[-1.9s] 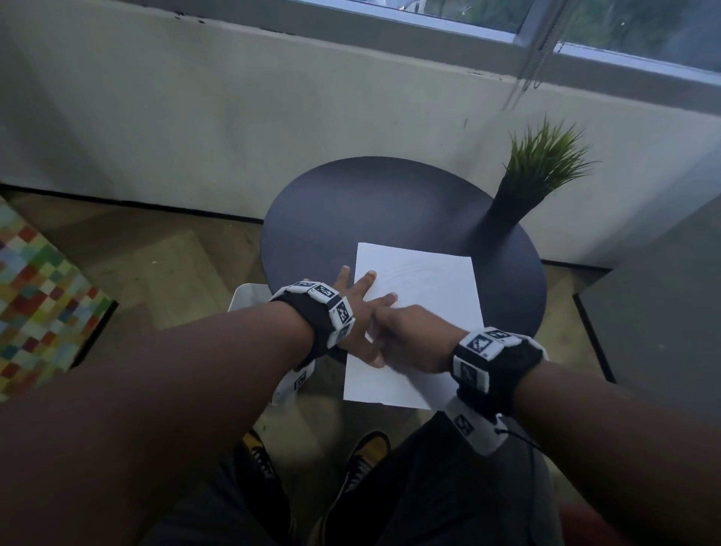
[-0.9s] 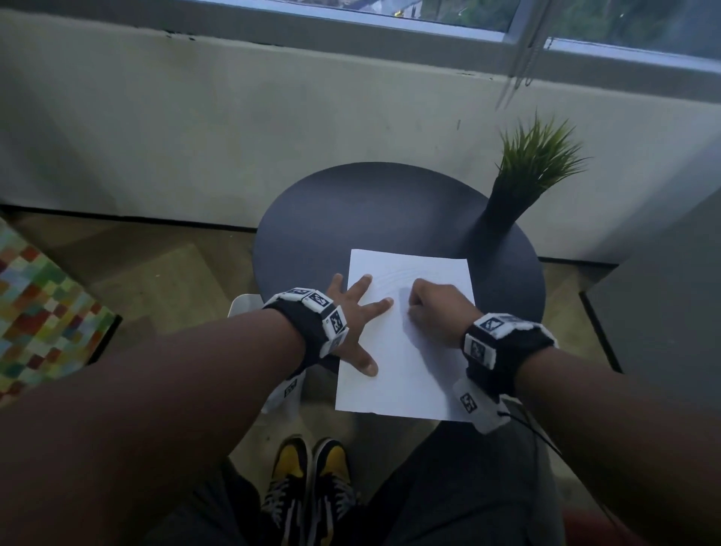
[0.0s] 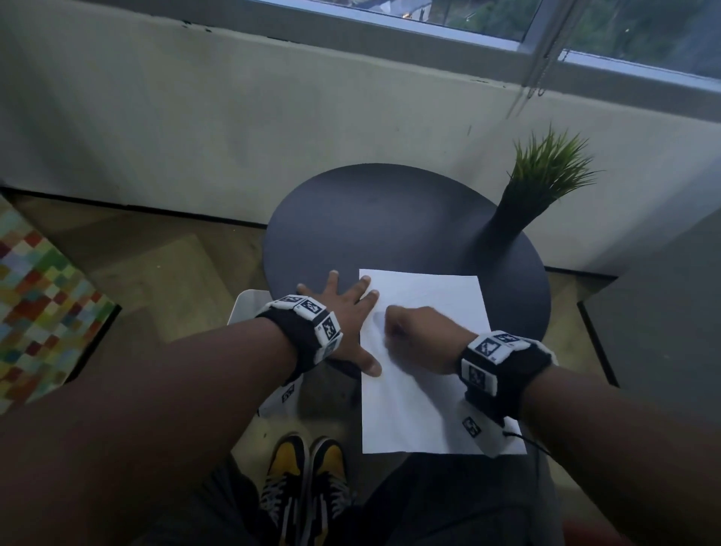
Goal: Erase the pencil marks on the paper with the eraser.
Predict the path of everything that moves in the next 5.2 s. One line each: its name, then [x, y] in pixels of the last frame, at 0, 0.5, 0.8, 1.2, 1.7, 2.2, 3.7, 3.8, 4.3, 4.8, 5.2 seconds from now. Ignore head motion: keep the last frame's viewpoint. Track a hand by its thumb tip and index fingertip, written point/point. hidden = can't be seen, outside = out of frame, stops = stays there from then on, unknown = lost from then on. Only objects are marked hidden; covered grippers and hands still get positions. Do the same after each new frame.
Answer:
white sheet of paper: [428, 356] [429, 357] [429, 357] [429, 357] [430, 358] [430, 358] [429, 359] [429, 359] [434, 375] stops
right hand: [392, 337]/[395, 338] [390, 322]/[390, 320] [384, 325]/[384, 326] [397, 309]/[395, 312] [400, 301]/[400, 301] [391, 334]/[390, 334] [430, 325]/[427, 327] [433, 325]/[434, 323] [406, 310]/[407, 309] [402, 301]/[406, 300] [406, 299]/[409, 301]

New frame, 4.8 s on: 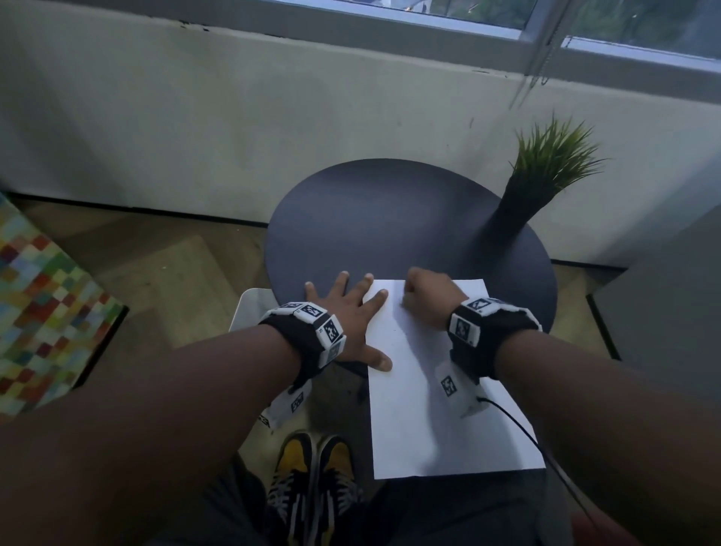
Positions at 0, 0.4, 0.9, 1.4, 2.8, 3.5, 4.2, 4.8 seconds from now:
right hand: [405, 296]/[408, 295] [409, 294]/[412, 296] [381, 326]/[382, 323] [425, 301]/[425, 304] [402, 294]/[405, 297] [423, 292]/[424, 293] [422, 294]/[422, 297] [402, 310]/[410, 317]

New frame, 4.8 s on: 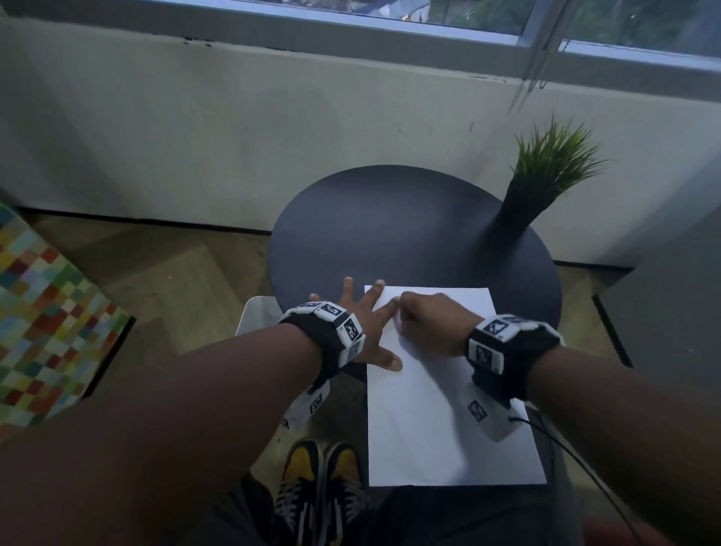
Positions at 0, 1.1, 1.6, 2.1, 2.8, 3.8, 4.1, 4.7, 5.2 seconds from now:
white sheet of paper: [440, 378] [431, 384] stops
left hand: [402, 366]/[397, 297] [402, 372]/[395, 298] [400, 373]/[395, 301] [400, 374]/[400, 305] [401, 374]/[403, 304] [406, 385]/[404, 306] stops
right hand: [405, 316]/[414, 323] [402, 321]/[401, 320] [434, 305]/[433, 307] [407, 324]/[409, 324] [425, 310]/[428, 313] [424, 327]/[425, 330] [415, 340]/[414, 336] [420, 323]/[425, 322] [413, 351]/[410, 343]

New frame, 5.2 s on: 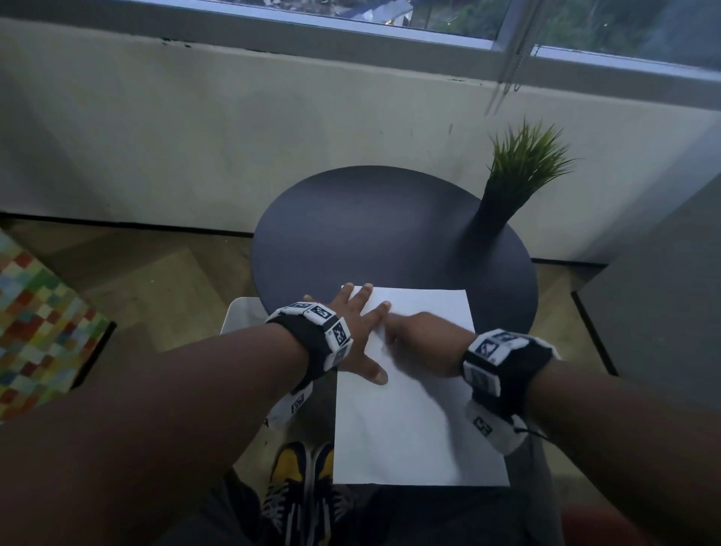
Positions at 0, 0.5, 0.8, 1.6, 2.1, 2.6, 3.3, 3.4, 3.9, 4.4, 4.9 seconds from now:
left hand: [386, 378]/[386, 301] [380, 380]/[392, 304] [380, 380]/[391, 306] [385, 379]/[395, 303] [386, 379]/[399, 306] [387, 379]/[399, 307] [383, 374]/[392, 302] [384, 372]/[391, 300] [389, 378]/[392, 302] [391, 379]/[407, 307] [389, 380]/[408, 309]
right hand: [395, 345]/[392, 337] [402, 321]/[409, 324] [389, 339]/[390, 336] [424, 316]/[423, 319] [405, 327]/[410, 324] [403, 337]/[400, 333] [405, 347]/[406, 347] [423, 322]/[422, 323] [405, 354]/[406, 349] [430, 330]/[429, 330] [420, 335]/[425, 336]

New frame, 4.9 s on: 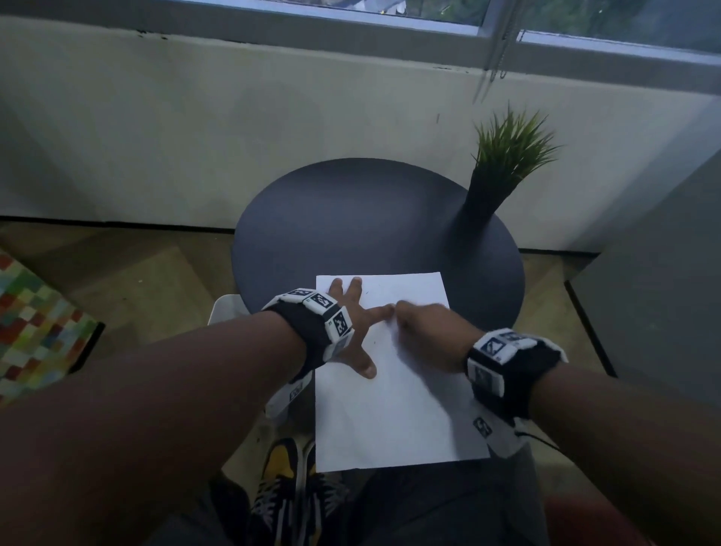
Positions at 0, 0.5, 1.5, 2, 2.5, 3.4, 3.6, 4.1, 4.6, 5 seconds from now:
white sheet of paper: [389, 364] [388, 364] [393, 364] [387, 359] [383, 358] [383, 361] [382, 361] [378, 362] stops
left hand: [372, 374]/[392, 302] [371, 374]/[391, 303] [393, 364]/[392, 301] [389, 375]/[405, 304] [383, 376]/[401, 305] [380, 376]/[399, 305] [391, 378]/[399, 307] [385, 380]/[402, 302] stops
right hand: [403, 329]/[407, 329] [395, 352]/[395, 351] [429, 311]/[431, 311] [417, 315]/[427, 318] [397, 357]/[401, 361] [434, 319]/[437, 323] [408, 347]/[412, 346] [411, 350]/[404, 349] [438, 318]/[442, 320] [431, 312]/[431, 314]

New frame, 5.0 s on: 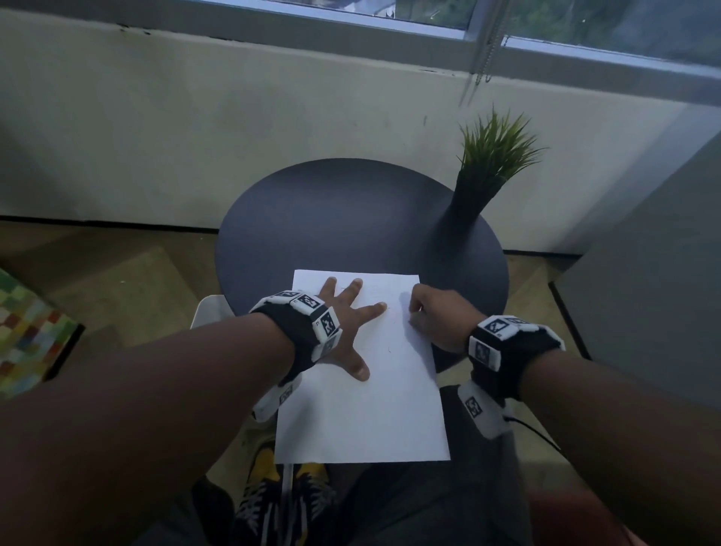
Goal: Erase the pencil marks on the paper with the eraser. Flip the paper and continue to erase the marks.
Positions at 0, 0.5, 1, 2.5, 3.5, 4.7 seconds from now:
white sheet of paper: [359, 359] [357, 366] [358, 366] [358, 367] [339, 370] [352, 140]
left hand: [366, 377]/[382, 300] [378, 372]/[381, 299] [378, 372]/[374, 293] [379, 370]/[367, 291] [283, 334]/[284, 338] [262, 116]/[261, 155]
right hand: [416, 311]/[416, 314] [384, 344]/[386, 338] [409, 304]/[413, 307] [390, 296]/[390, 302] [402, 348]/[401, 323] [438, 181]/[434, 213]

